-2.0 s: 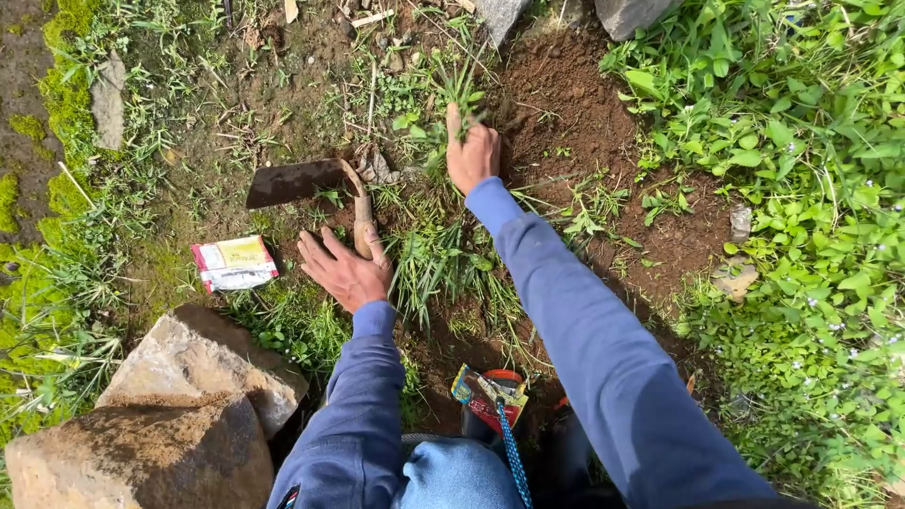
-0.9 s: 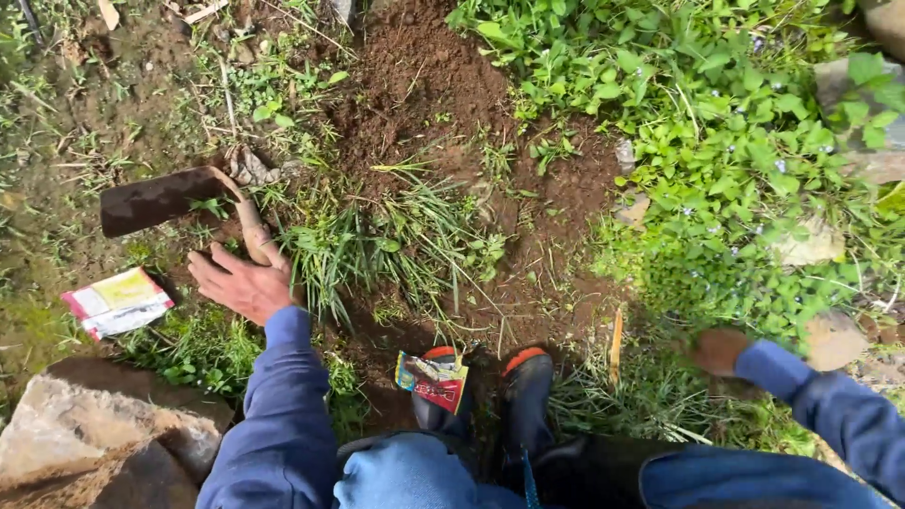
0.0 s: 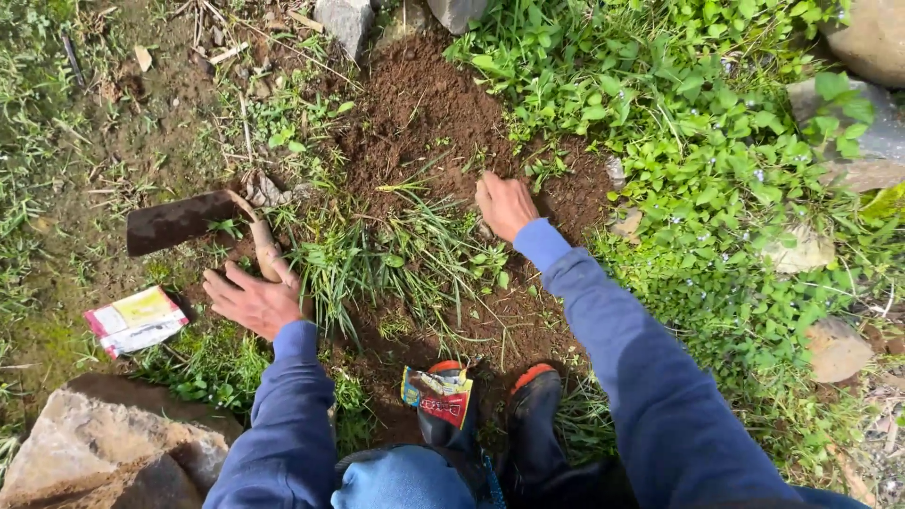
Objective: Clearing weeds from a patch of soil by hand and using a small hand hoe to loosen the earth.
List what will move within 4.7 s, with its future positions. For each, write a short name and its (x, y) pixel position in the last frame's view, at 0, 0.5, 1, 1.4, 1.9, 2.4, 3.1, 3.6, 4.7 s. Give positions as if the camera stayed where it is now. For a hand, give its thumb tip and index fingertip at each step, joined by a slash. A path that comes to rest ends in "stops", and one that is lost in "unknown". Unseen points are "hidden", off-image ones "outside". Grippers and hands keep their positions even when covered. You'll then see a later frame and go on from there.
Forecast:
large clump of long grass: (433, 243) (433, 243) (433, 243) (433, 243) (433, 243) (426, 266) (382, 259) (378, 269) (364, 267)
right hand: (482, 185)/(480, 195) (542, 158)/(551, 167) (520, 206)/(535, 212) (559, 208)/(558, 205) (488, 181)/(486, 194) (405, 219)/(415, 227) (381, 200)/(389, 207) (360, 219)/(383, 209) (376, 205)/(370, 238)

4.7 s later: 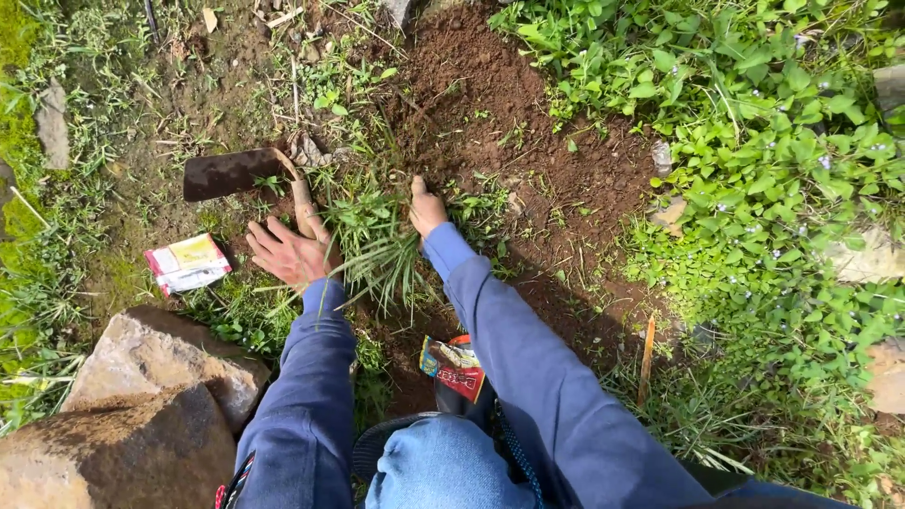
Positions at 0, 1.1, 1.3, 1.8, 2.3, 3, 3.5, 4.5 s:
clump of grass with roots: (362, 219) (362, 219) (362, 219) (362, 219) (362, 246) (518, 284) (518, 284) hidden
weed clump with soil-covered roots: hidden hidden hidden hidden hidden (359, 203) (367, 223) (520, 192)
right hand: (412, 178)/(404, 212) (422, 194)/(414, 173) (426, 182)/(424, 164) (416, 181)/(422, 184) (366, 208)/(371, 187) (355, 220)/(363, 233) (360, 221)/(371, 240) (515, 233)/(520, 220)

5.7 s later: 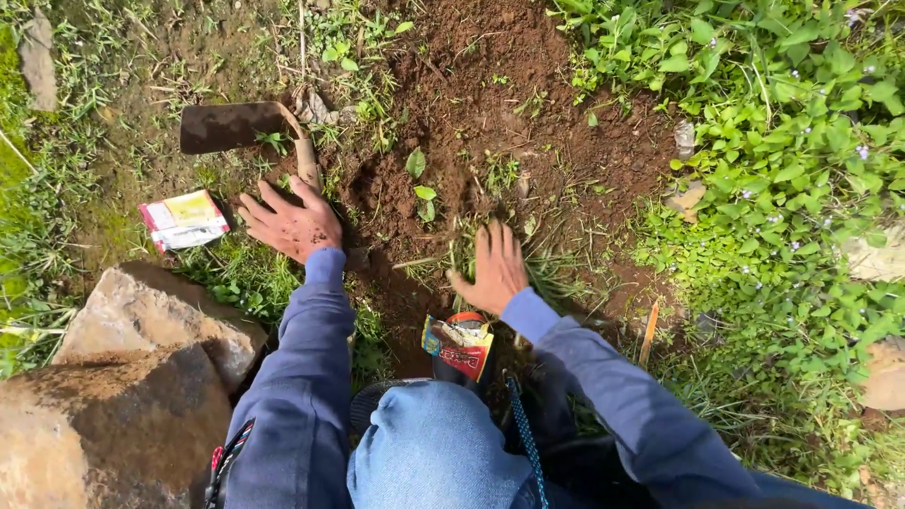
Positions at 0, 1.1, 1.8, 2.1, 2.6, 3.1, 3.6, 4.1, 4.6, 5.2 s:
small hand hoe with wooden handle: (269, 122) (270, 146) (291, 160) (282, 178) (303, 166) (303, 164) (304, 162) (388, 199) (457, 164) (482, 190)
left hand: (291, 179)/(264, 184) (320, 177)/(308, 191) (348, 215)/(330, 224) (356, 232)/(330, 235) (372, 222)/(344, 229) (374, 225)/(339, 227) (377, 228)/(340, 228) (449, 251)/(434, 251) (401, 355)/(358, 274) (464, 247)/(418, 202)
right hand: (454, 268)/(478, 231) (559, 206)/(559, 173) (500, 140)/(500, 148) (489, 186)/(484, 164) (490, 205)/(485, 187) (491, 213)/(487, 207) (475, 277)/(466, 268) (436, 270)/(447, 248) (494, 222)/(503, 220) (511, 251)/(524, 249)

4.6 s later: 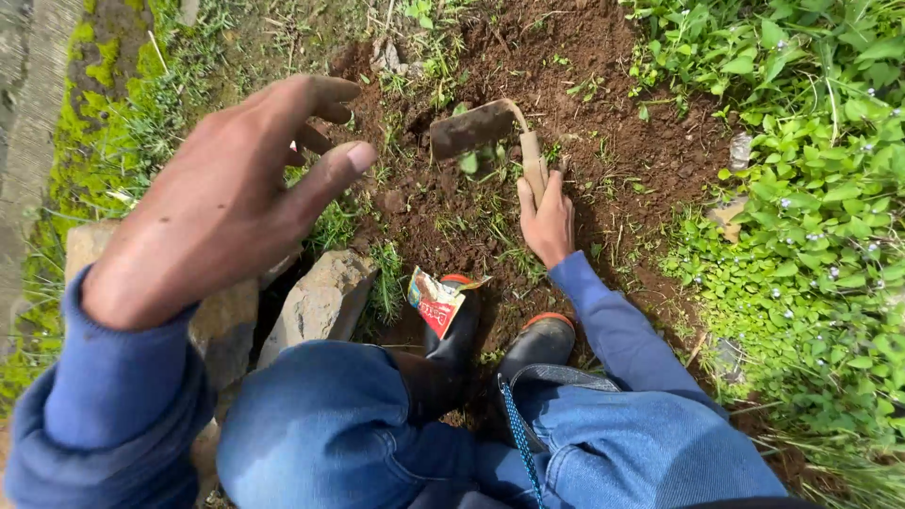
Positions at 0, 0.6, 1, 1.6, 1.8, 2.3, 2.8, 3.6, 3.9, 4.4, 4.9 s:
small hand hoe with wooden handle: (502, 123) (521, 158) (512, 206) (493, 186) (484, 164) (471, 168) (496, 189) (458, 197) (430, 169) (468, 195) (437, 184)
left hand: (378, 159)/(367, 106) (444, 76)/(418, 35) (377, 97)/(344, 55) (309, 115)/(285, 91) (291, 137)/(277, 121) (281, 173)/(269, 161) (289, 198)/(278, 187) (282, 226)/(271, 217) (305, 226)/(295, 217) (324, 227)/(315, 220) (307, 228)/(299, 225)
right hand: (524, 185)/(534, 187) (536, 221)/(550, 224) (539, 256)/(550, 231) (524, 234)/(535, 237) (514, 222)/(532, 221) (500, 219)/(520, 215) (526, 244)/(548, 239) (501, 224)/(519, 215) (467, 209)/(485, 196) (513, 230)/(532, 223) (474, 232)/(488, 221)

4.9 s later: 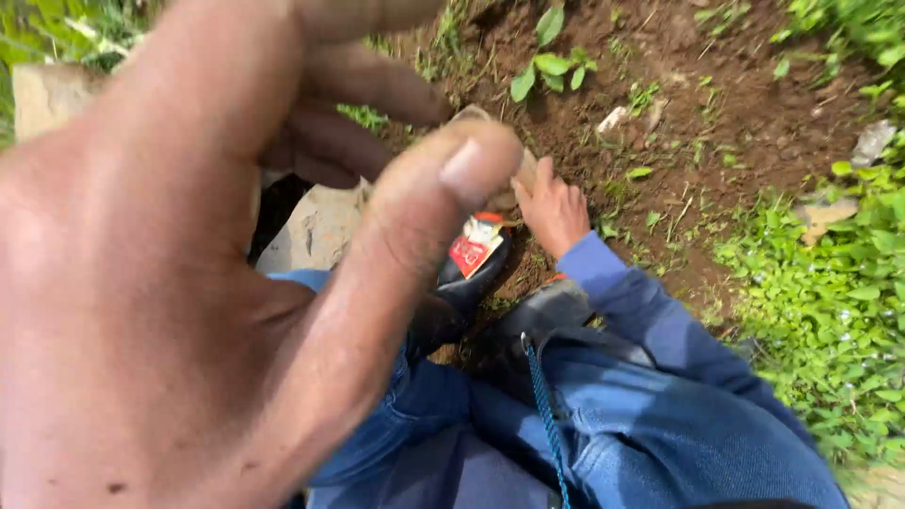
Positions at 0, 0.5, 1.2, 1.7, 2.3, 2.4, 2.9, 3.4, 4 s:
small hand hoe with wooden handle: (485, 123) (489, 140) (591, 86) (699, 227) (686, 285) (707, 269) (833, 73) (709, 285) (737, 156)
left hand: (331, 162)/(320, 155) (336, 160)/(327, 156) (419, 122)/(410, 117) (476, 133)/(467, 129) (522, 126)/(513, 123) (537, 116)/(528, 113) (532, 80)/(522, 80) (544, 101)/(535, 102) (797, 95)/(746, 110)
right hand: (516, 190)/(535, 180) (523, 198)/(545, 192) (605, 166)/(630, 168) (689, 292)/(719, 289) (707, 328)/(720, 306) (723, 330)/(756, 317) (789, 151)/(810, 151) (699, 343)/(737, 317) (725, 237)/(744, 241)

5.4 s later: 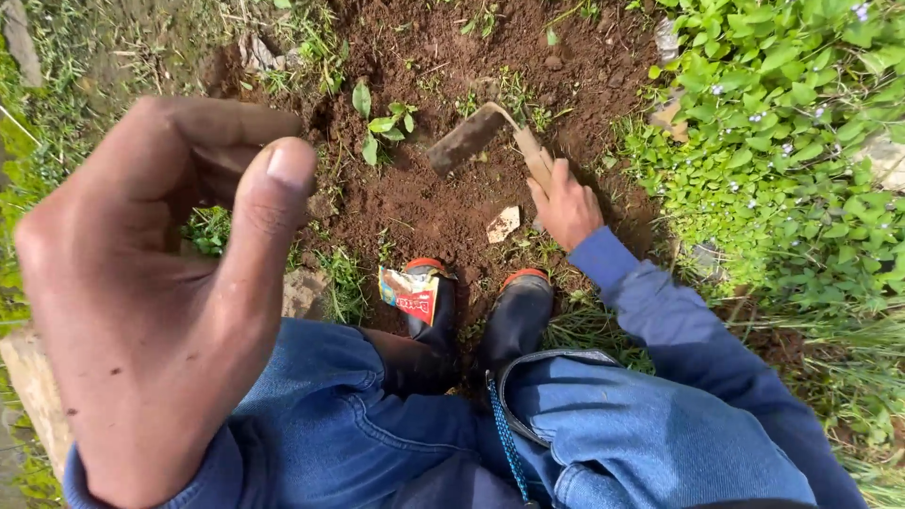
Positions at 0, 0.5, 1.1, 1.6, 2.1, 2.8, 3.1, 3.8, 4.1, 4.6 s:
small hand hoe with wooden handle: (492, 127) (588, 106) (641, 172) (635, 227) (621, 138) (606, 78) (614, 71) outside outside (588, 10)
red and yellow seed packet: (409, 293) (409, 293) (409, 293) (409, 293) (409, 293) (337, 195) (585, 222) stops
right hand: (534, 181)/(553, 179) (611, 169)/(624, 168) (655, 239)/(672, 197) (658, 283)/(673, 292) (629, 201)/(652, 158) (613, 160)/(645, 159) (619, 158)/(658, 157) (544, 115)/(567, 117) (552, 98)/(567, 96) (587, 125)/(604, 124)

